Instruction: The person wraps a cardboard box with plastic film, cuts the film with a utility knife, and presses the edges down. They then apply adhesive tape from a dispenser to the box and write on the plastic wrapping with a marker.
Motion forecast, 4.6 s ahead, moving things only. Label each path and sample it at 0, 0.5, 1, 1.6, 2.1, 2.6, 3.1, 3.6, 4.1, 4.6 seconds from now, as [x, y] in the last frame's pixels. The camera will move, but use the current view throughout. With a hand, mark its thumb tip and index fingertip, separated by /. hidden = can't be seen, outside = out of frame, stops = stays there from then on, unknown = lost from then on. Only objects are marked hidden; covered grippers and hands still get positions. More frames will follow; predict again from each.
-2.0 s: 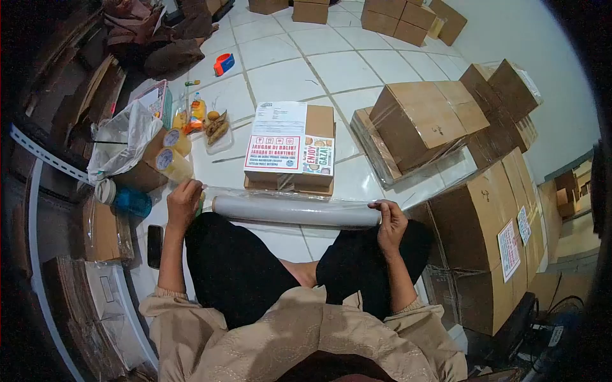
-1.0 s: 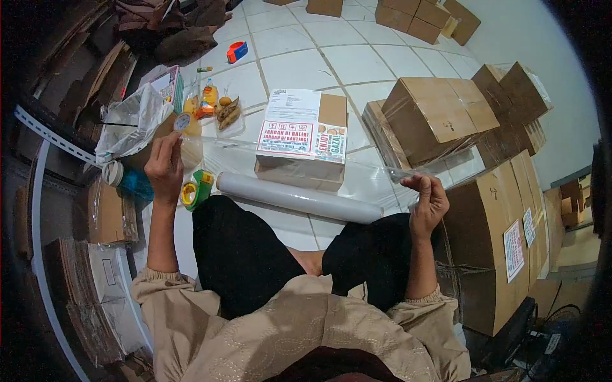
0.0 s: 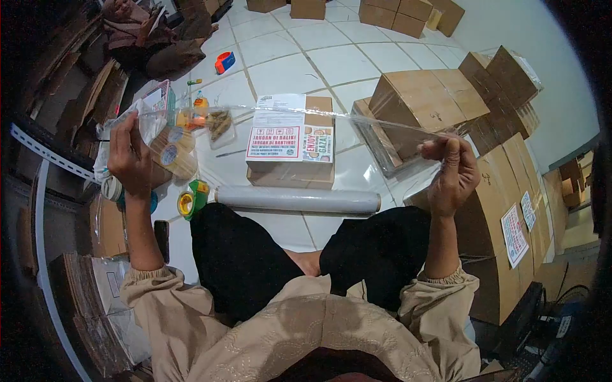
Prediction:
small cardboard box with labels and stickers: [292, 139] [292, 139] [292, 139] [292, 139] [290, 139] [294, 129] [303, 128] [301, 134] [305, 122] [312, 210]
roll of clear plastic film: [297, 200] [295, 194] [290, 148] [303, 193] [298, 205] stops
left hand: [134, 124]/[136, 111] [127, 95]/[128, 83] [159, 43]/[163, 35] [246, 87]/[247, 85] [255, 130]/[254, 131] [273, 125]/[270, 125] [310, 136]/[307, 134] [306, 151]/[304, 147] [291, 174]/[288, 168] [290, 201]/[285, 191]
right hand: [453, 141]/[439, 137] [473, 125]/[458, 118] [434, 44]/[423, 42] [346, 88]/[346, 84] [331, 140]/[332, 140] [335, 134]/[342, 128] [341, 127]/[341, 120] [338, 137]/[334, 134] [348, 129]/[342, 128] [386, 176]/[373, 176]

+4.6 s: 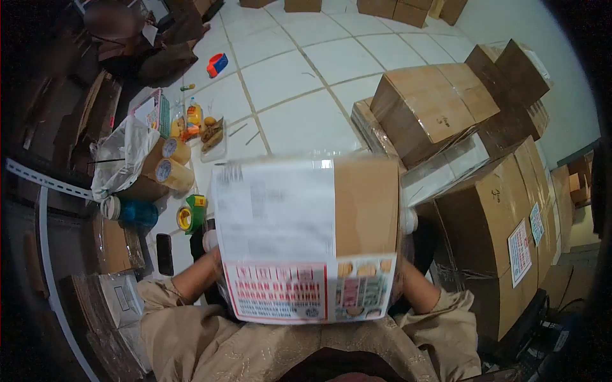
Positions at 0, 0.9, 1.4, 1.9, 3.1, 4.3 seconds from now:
small cardboard box with labels and stickers: [306, 239] [320, 278] [310, 258] [290, 211] [294, 194] [294, 197]
roll of clear plastic film: [407, 221] [407, 221] [298, 196] [220, 177] [291, 143] [290, 143]
thin gray pen: [227, 162] [227, 162] [227, 162] [227, 162] hidden [219, 126]
left hand: [287, 220]/[281, 209] [276, 225]/[269, 210] [269, 213]/[263, 199] [270, 187]/[265, 174] [270, 144]/[264, 141] [220, 143]/[215, 139]
right hand: [385, 202]/[372, 200] [303, 187]/[300, 188] [287, 186]/[288, 195] [277, 161]/[277, 165] [286, 151]/[286, 157] [290, 151]/[287, 157]

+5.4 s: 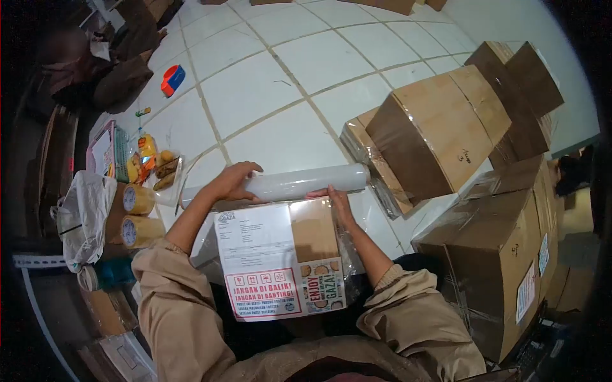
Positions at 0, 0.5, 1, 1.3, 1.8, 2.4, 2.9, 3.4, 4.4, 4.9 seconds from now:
small cardboard box with labels and stickers: [280, 258] [290, 248] [283, 267] [286, 271] [277, 266] [290, 260] [299, 279] [306, 282] [287, 269] [287, 269]
roll of clear plastic film: [282, 185] [309, 175] [306, 183] [305, 177] [315, 193] [322, 192] [306, 230] [317, 254] [298, 298] [296, 317]
left hand: [253, 196]/[259, 169] [272, 193]/[276, 167] [266, 206]/[271, 168] [259, 199]/[270, 173] [265, 222]/[281, 178] [277, 221]/[292, 172] [276, 261]/[298, 213] [276, 283]/[298, 231] [277, 323]/[291, 287] [280, 344]/[293, 308]
right hand: [330, 183]/[309, 196] [321, 185]/[311, 193] [317, 201]/[312, 199] [335, 201]/[319, 204] [320, 205]/[316, 198] [322, 203]/[320, 192] [342, 220]/[341, 212] [358, 222]/[356, 217] [342, 202]/[336, 205] [337, 200]/[334, 201]

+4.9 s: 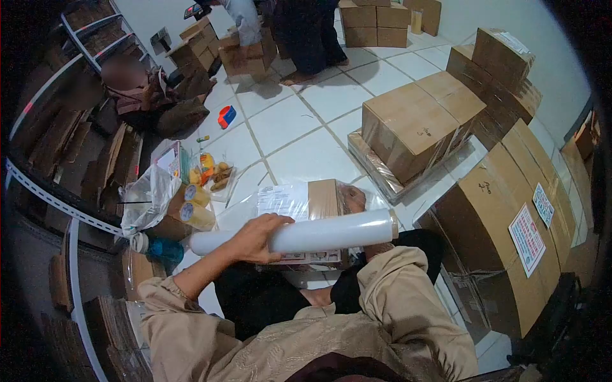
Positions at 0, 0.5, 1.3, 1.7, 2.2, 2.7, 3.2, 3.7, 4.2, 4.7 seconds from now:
small cardboard box with labels and stickers: [300, 215] [300, 215] [300, 215] [300, 215] [303, 225] [304, 236] [293, 198] [291, 185] stops
roll of clear plastic film: [295, 236] [288, 222] [287, 257] [286, 273] [309, 276] [304, 296] [299, 261] [280, 227] [274, 217] [284, 241]
left hand: [280, 259]/[291, 222] [266, 247]/[278, 207] [266, 275]/[273, 247] [269, 289]/[274, 262] [247, 237]/[251, 237] [270, 225]/[275, 233] [269, 204]/[274, 208] [215, 199]/[214, 202] [260, 230]/[263, 212] [245, 254]/[241, 235]
right hand: [342, 186]/[341, 190] [366, 202]/[361, 193] [389, 247]/[389, 239] [385, 257]/[396, 255] [360, 218]/[359, 219] [369, 240]/[366, 241] [336, 203]/[333, 205] [408, 178]/[399, 175] [309, 223]/[304, 221] [306, 235]/[307, 231]

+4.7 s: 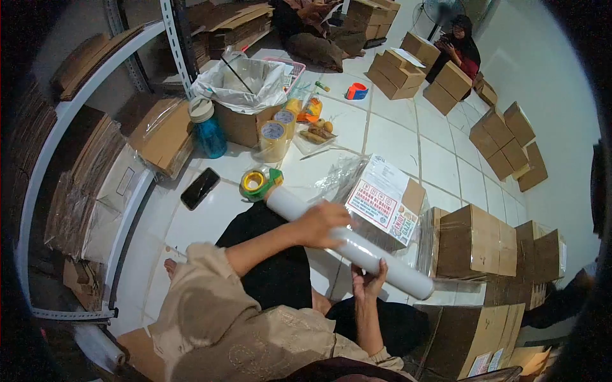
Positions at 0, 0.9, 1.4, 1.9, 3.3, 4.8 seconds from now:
roll of clear plastic film: [350, 244] [336, 245] [334, 245] [335, 250] [343, 254] [307, 231]
green tape dispenser with yellow tape: [260, 182] [226, 194] stops
left hand: [330, 232]/[346, 218] [227, 213]/[223, 201] [223, 259]/[218, 248] [225, 261]/[219, 249] [206, 240]/[201, 235] [288, 85]/[284, 84]
right hand: [385, 261]/[377, 254] [377, 266]/[365, 259] [375, 265]/[362, 259] [375, 267]/[360, 262] [370, 263]/[358, 262] [364, 261]/[353, 259]

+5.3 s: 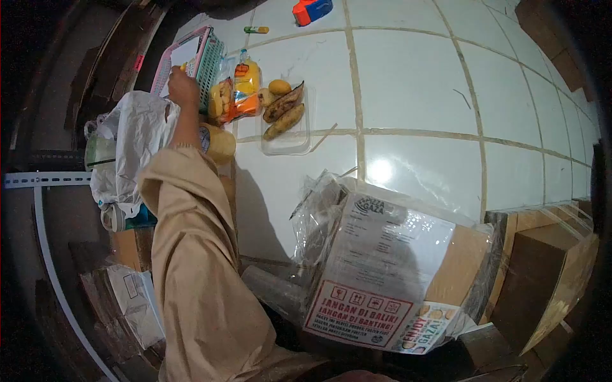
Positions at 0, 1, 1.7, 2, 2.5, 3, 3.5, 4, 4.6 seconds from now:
roll of clear plastic film: [282, 296] [341, 364] [336, 361] [337, 350] [337, 338] [333, 364] [333, 364] [333, 364] [338, 330]
yellow utility knife: [180, 69] outside outside outside outside [338, 371] [354, 369] [347, 367] [228, 277]
left hand: [188, 73]/[182, 75] outside outside outside outside [343, 379]/[337, 372] [348, 377]/[345, 374] [334, 380]/[340, 379] [228, 283]/[233, 274]
right hand: [376, 316]/[367, 313] [366, 377]/[367, 353] [366, 379]/[360, 349] [369, 364]/[361, 342] [379, 349]/[360, 333] [363, 372]/[357, 366] [367, 358]/[363, 359] [355, 353]/[353, 357] [389, 334]/[389, 325]

